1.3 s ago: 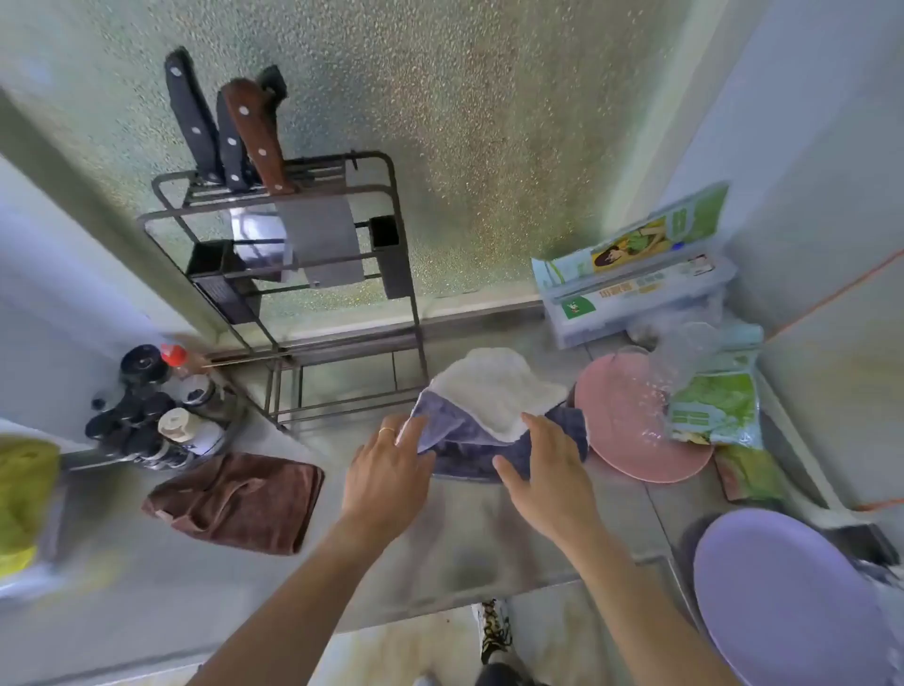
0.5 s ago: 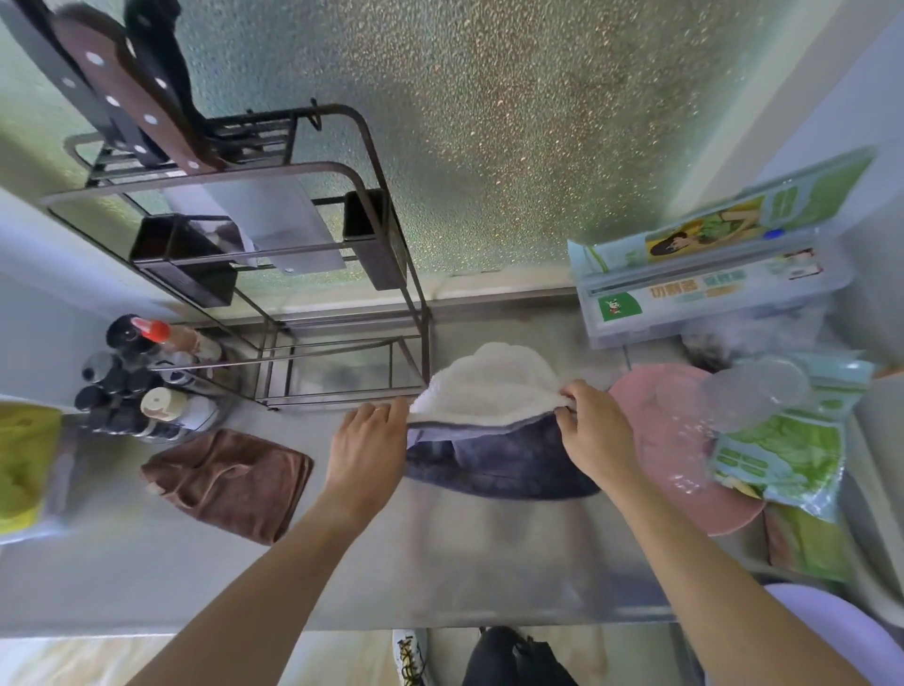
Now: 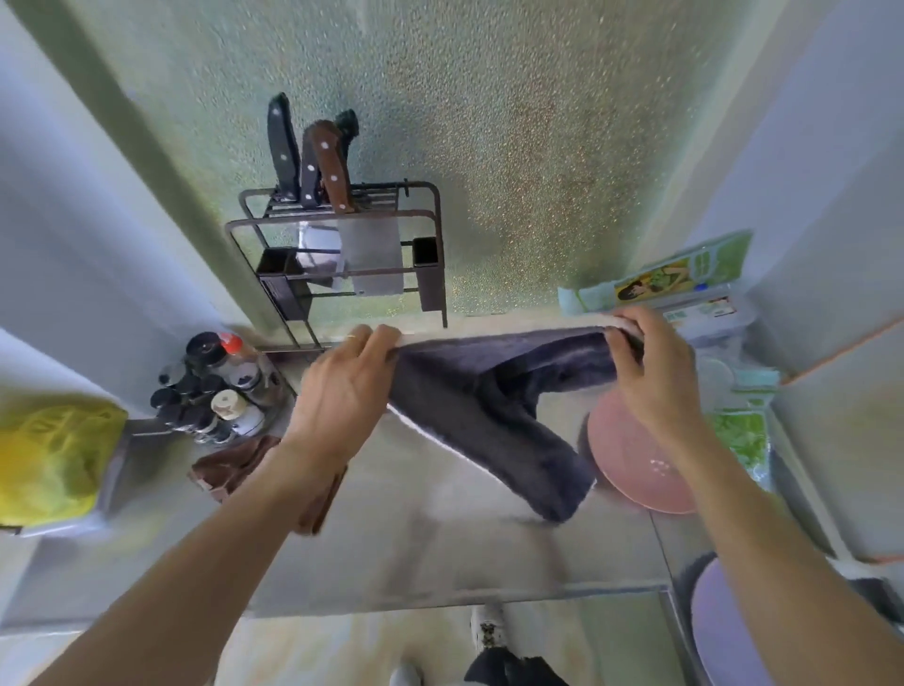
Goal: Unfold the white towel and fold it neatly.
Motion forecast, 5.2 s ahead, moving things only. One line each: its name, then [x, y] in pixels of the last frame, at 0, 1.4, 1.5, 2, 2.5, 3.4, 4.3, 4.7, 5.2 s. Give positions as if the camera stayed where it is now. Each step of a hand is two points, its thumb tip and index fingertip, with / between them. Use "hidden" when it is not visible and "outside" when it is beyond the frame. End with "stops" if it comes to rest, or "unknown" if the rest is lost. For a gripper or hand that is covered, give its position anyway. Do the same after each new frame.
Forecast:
white towel with dark gray backing: [497, 403] [460, 441] [460, 441] [464, 456] [468, 476] [469, 474] [471, 478] [478, 524] [463, 533]
left hand: [390, 351]/[392, 341] [370, 418]/[382, 403] [364, 456]/[384, 441] [390, 543]/[395, 517] [390, 540]/[388, 521] [394, 430]/[376, 413] [513, 583]/[520, 544] [425, 616]/[441, 585] [415, 604]/[417, 580]
right hand: [612, 332]/[614, 319] [551, 407]/[539, 395] [545, 443]/[533, 432] [546, 524]/[535, 512] [553, 541]/[547, 532] [548, 416]/[549, 404] [542, 443]/[559, 438] [549, 572]/[575, 554] [536, 588]/[545, 572]

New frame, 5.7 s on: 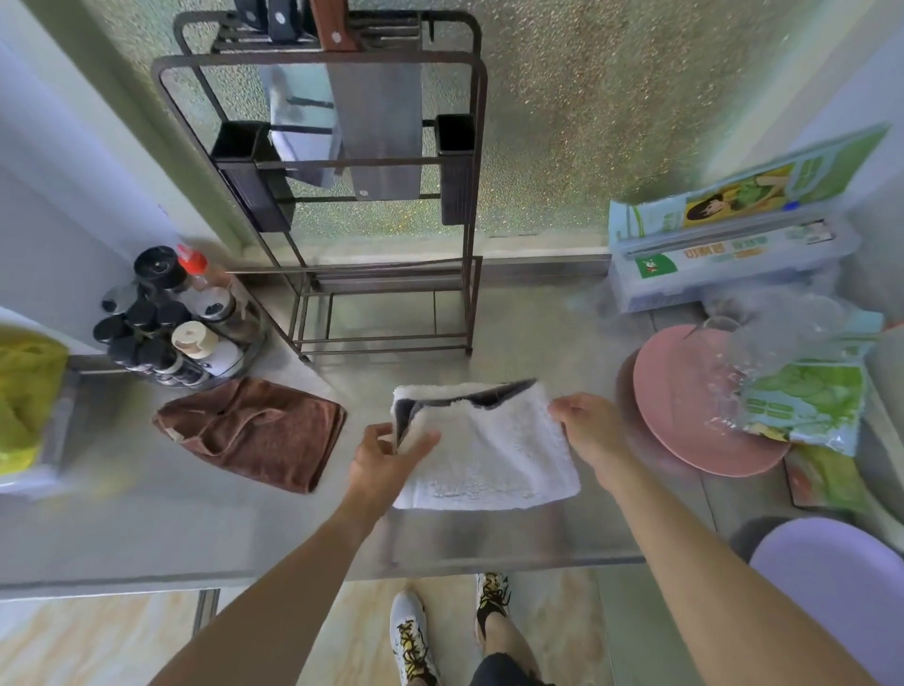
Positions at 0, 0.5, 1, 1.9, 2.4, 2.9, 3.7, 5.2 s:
white towel with dark gray backing: [484, 447] [486, 433] [481, 430] [486, 428] [481, 427] [434, 416] [416, 415] [533, 365]
left hand: [429, 429]/[404, 433] [410, 373]/[410, 405] [456, 423]/[463, 390] [472, 431]/[469, 384] [486, 441]/[490, 404] [412, 391]/[397, 421] [394, 377]/[396, 391] [503, 369]/[489, 365]
right hand: [556, 412]/[550, 424] [563, 407]/[565, 423] [499, 414]/[504, 381] [538, 421]/[578, 405] [523, 433]/[541, 422] [380, 469]/[405, 415] [392, 451]/[400, 404] [565, 361]/[567, 351]

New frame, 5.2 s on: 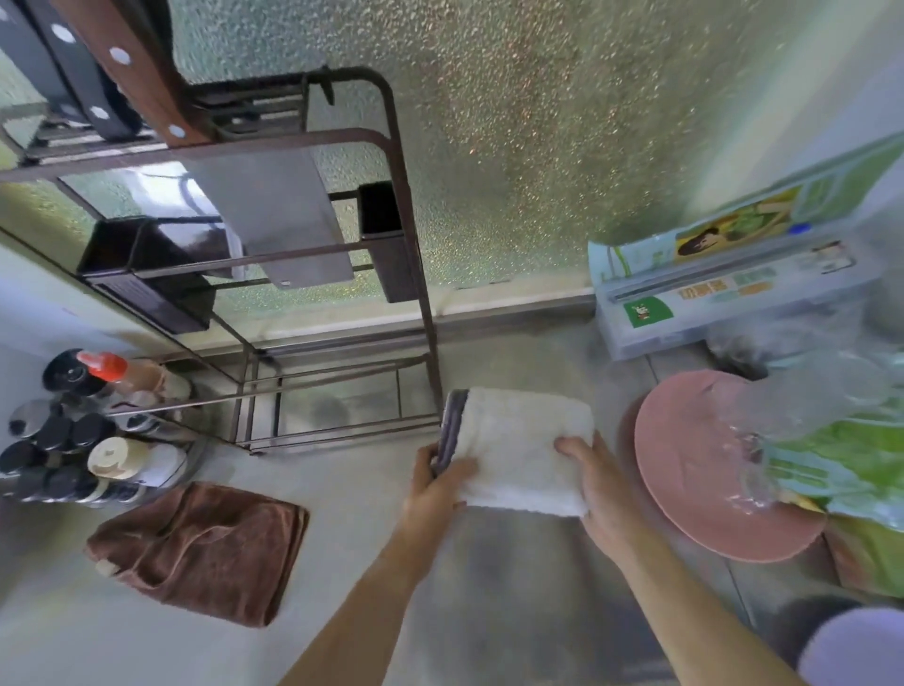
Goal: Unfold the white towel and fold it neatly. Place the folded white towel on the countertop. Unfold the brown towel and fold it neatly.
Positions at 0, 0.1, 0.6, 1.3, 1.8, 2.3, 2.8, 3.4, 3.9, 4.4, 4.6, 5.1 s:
white towel with dark gray backing: [516, 451] [522, 405] [504, 344] stops
brown towel: [206, 549] [206, 549] [206, 549] [206, 549] [206, 549] [206, 549] [194, 569] [204, 637] [307, 536] [401, 609] [410, 626] [427, 575]
left hand: [478, 470]/[465, 455] [498, 424]/[481, 417] [479, 367]/[453, 376] [494, 366]/[471, 326] [440, 472]/[441, 428] [160, 607]/[163, 570] [144, 623]/[152, 586] outside/[95, 651] [51, 568]/[36, 559] outside outside [324, 546]/[319, 542]
right hand: [553, 444]/[555, 427] [558, 390]/[557, 379] [535, 330]/[552, 298] [512, 370]/[519, 330] [481, 471]/[489, 424] [216, 592]/[233, 535] [235, 562]/[239, 555] [303, 585]/[303, 572] [527, 527]/[523, 504] outside outside [511, 530]/[517, 521]

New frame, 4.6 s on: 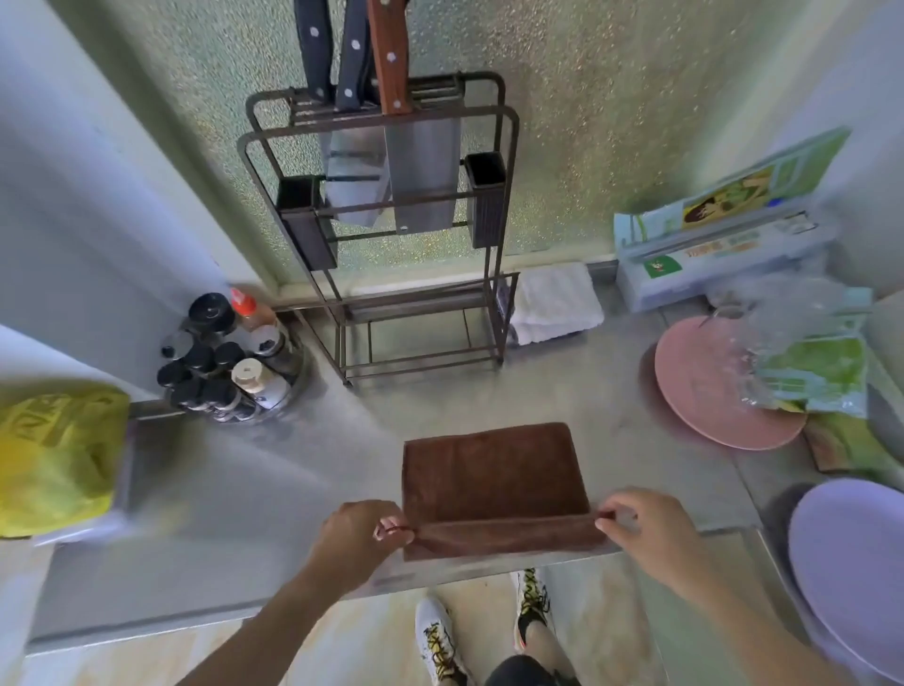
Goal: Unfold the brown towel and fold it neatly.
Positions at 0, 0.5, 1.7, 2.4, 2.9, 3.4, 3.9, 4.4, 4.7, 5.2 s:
brown towel: [494, 492] [495, 472] [540, 476] [526, 440] [522, 436] [526, 439] [525, 433] [578, 365] [590, 286] [559, 282]
left hand: [411, 532]/[406, 536] [414, 448]/[412, 443] [555, 561]/[556, 554] [482, 419]/[478, 420] [486, 419]/[472, 427] [502, 435]/[483, 455] [509, 466]/[493, 436] [543, 360]/[539, 359] [559, 276]/[557, 260] [537, 279]/[528, 252]
right hand: [596, 532]/[596, 523] [561, 434]/[566, 427] [616, 555]/[612, 545] [543, 405]/[548, 406] [543, 410]/[553, 405] [558, 432]/[574, 447] [566, 485]/[557, 447] [608, 336]/[605, 334] [611, 263]/[610, 269] [576, 279]/[569, 267]

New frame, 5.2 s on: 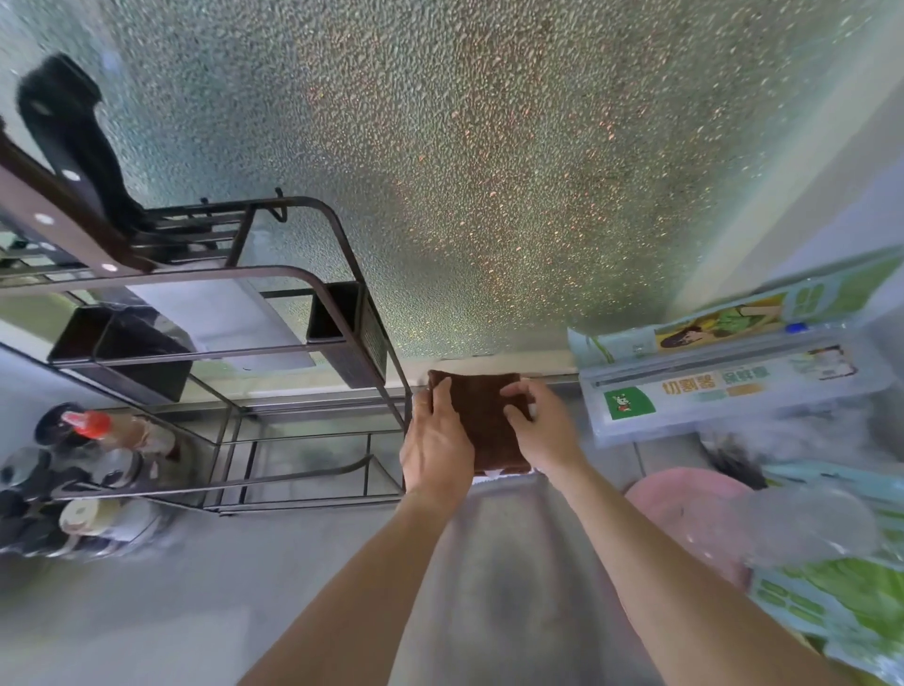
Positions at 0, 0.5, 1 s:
left hand: [448, 419]/[444, 377] [465, 428]/[456, 387] [468, 425]/[450, 387]
right hand: [509, 412]/[502, 396] [504, 416]/[500, 385] [488, 436]/[493, 409]

